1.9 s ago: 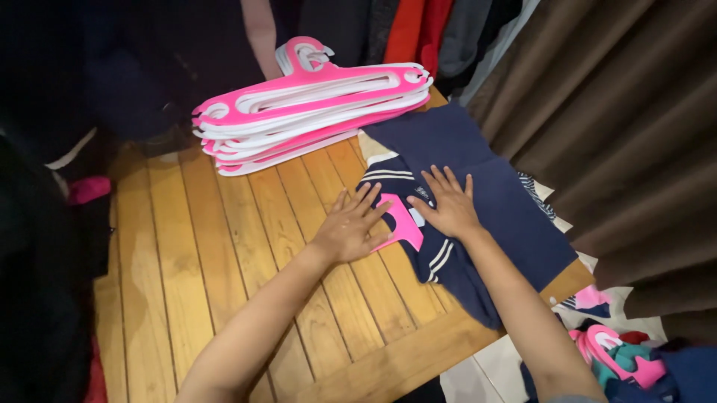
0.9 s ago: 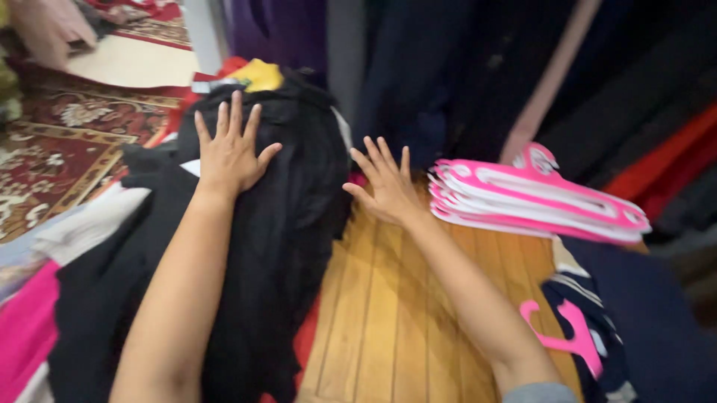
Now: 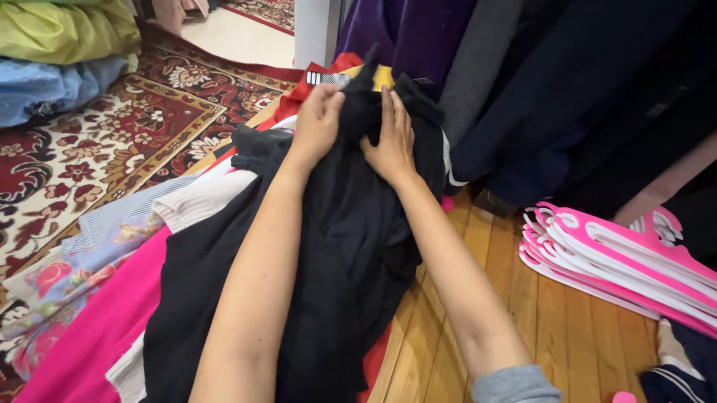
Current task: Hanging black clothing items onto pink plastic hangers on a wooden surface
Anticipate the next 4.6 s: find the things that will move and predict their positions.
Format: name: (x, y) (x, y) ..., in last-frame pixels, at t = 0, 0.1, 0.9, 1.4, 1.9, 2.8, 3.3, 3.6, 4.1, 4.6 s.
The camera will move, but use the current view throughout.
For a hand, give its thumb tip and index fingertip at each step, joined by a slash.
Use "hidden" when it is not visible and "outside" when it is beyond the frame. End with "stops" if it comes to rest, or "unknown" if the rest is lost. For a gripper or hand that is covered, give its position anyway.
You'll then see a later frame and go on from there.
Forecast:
black button-up cardigan: (314, 246) (310, 247) (335, 257) (387, 300) (408, 309) (421, 316) (424, 333) (413, 330) (439, 318) (448, 306)
left hand: (339, 92)/(340, 86) (342, 94)/(350, 91) (455, 240)/(451, 222) (507, 300)/(517, 273) outside (529, 250)/(518, 247) (579, 399)/(565, 390) (489, 294)/(500, 278) (462, 246)/(470, 244) (456, 215)/(461, 206)
right hand: (364, 139)/(384, 85) (360, 143)/(366, 113) (544, 299)/(547, 284) (590, 349)/(587, 333) (583, 392)/(579, 387) (701, 374)/(700, 351) (619, 362)/(615, 341) (573, 386)/(582, 395) (607, 387)/(619, 378) (637, 359)/(650, 336)

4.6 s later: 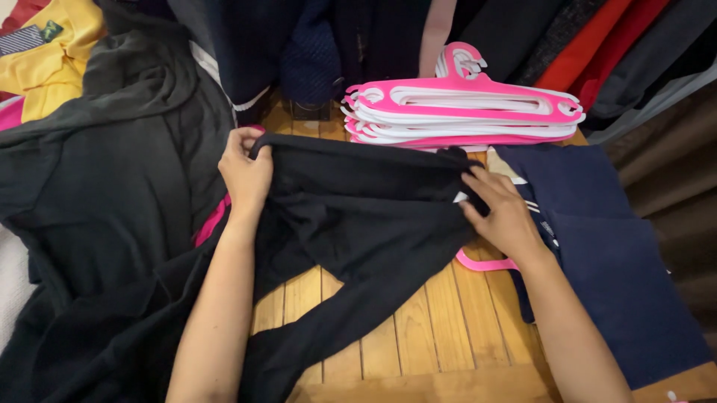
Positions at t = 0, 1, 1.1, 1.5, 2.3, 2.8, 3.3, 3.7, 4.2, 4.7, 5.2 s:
black button-up cardigan: (342, 229) (340, 234) (341, 236) (340, 239) (339, 228) (339, 227) (338, 226) (357, 229) (357, 240) (364, 246) (364, 243)
left hand: (262, 148)/(260, 136) (319, 194)/(309, 213) (342, 195)/(335, 192) (354, 230)/(332, 173) (273, 131)/(280, 127) (270, 134)/(273, 134) (249, 150)/(263, 130) (304, 163)/(315, 156) (388, 195)/(397, 178) (391, 208)/(400, 194) (391, 200)/(392, 192)
right hand: (462, 204)/(463, 179) (492, 186)/(489, 162) (466, 180)/(459, 170) (429, 250)/(419, 243) (480, 166)/(487, 152) (456, 169)/(458, 153) (444, 219)/(427, 210) (504, 190)/(497, 181) (393, 219)/(402, 182) (407, 204)/(407, 201) (405, 201)/(405, 196)

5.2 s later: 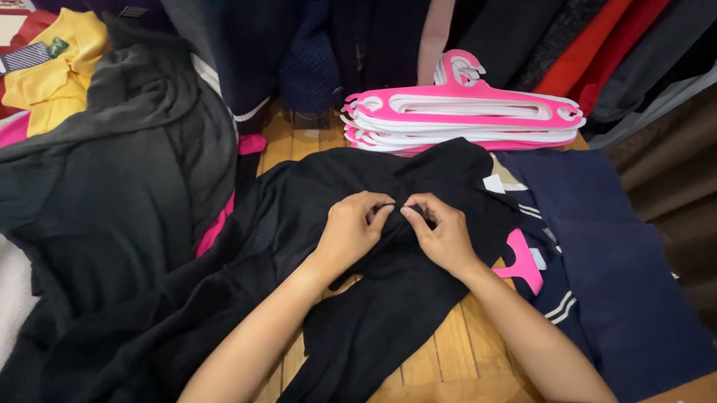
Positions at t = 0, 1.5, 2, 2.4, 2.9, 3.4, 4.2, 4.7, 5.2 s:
left hand: (391, 208)/(392, 200) (394, 218)/(403, 210) (373, 173)/(370, 155) (368, 188)/(358, 161) (406, 211)/(401, 205) (410, 191)/(410, 191) (413, 197)/(426, 191) (416, 210)/(421, 196) (330, 150)/(333, 146)
right hand: (405, 209)/(405, 204) (407, 210)/(401, 207) (477, 165)/(471, 162) (452, 186)/(460, 168) (410, 209)/(411, 201) (420, 199)/(421, 193) (424, 199)/(415, 201) (423, 204)/(420, 202) (457, 169)/(455, 167)

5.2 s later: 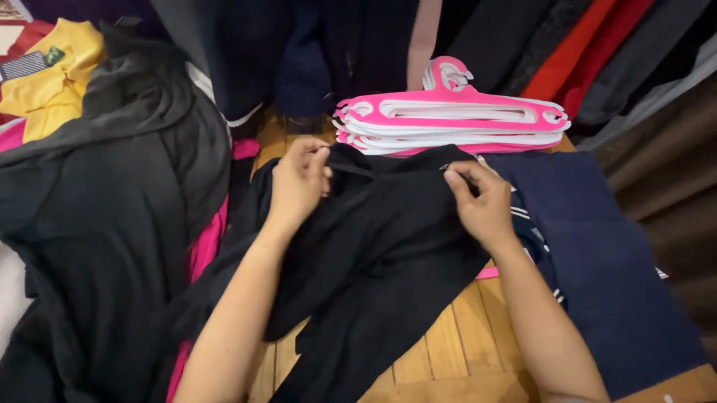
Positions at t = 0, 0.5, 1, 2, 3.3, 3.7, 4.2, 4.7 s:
left hand: (325, 152)/(328, 148) (354, 182)/(356, 176) (407, 215)/(396, 196) (390, 196)/(392, 196) (392, 198)/(394, 184) (398, 200)/(401, 196) (394, 197)/(395, 188) (402, 206)/(407, 190)
right hand: (448, 170)/(446, 168) (445, 190)/(446, 178) (413, 192)/(411, 194) (408, 198)/(404, 190) (404, 213)/(414, 212) (410, 202)/(419, 200) (401, 206)/(400, 200) (406, 203)/(404, 198)

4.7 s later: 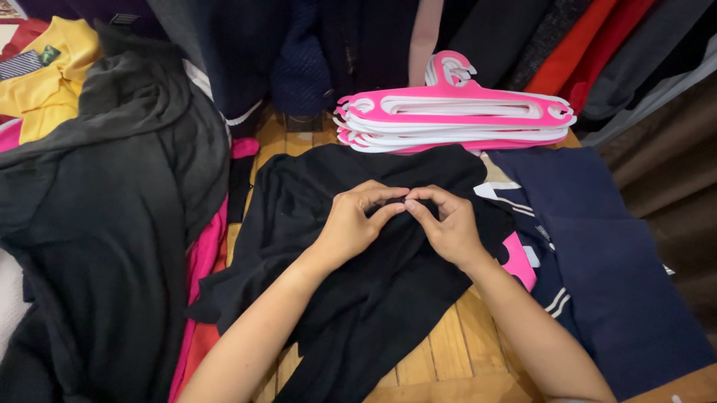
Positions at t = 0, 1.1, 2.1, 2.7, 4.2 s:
left hand: (404, 206)/(408, 190) (344, 166)/(346, 162) (376, 207)/(383, 202) (385, 220)/(390, 213) (366, 193)/(379, 174)
right hand: (407, 203)/(405, 198) (433, 185)/(434, 183) (393, 216)/(387, 209) (393, 228)/(388, 222) (385, 218)/(389, 187)

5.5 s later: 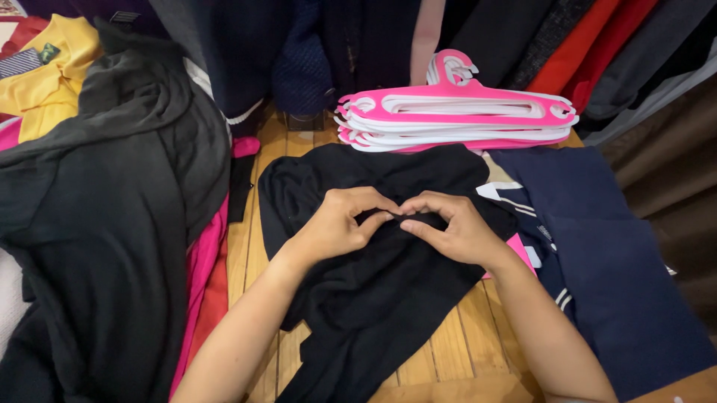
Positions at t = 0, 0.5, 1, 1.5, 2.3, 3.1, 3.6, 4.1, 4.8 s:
left hand: (393, 217)/(402, 212) (400, 212)/(408, 197) (331, 165)/(332, 159) (372, 222)/(380, 208) (387, 213)/(394, 210) (394, 212)/(402, 197) (401, 212)/(408, 205) (322, 179)/(320, 173) (370, 223)/(374, 212)
right hand: (403, 223)/(400, 214) (405, 208)/(408, 204) (434, 184)/(443, 195) (387, 229)/(384, 208) (412, 215)/(401, 208) (403, 209)/(405, 201) (405, 210)/(404, 204) (450, 199)/(444, 194) (408, 239)/(408, 243)

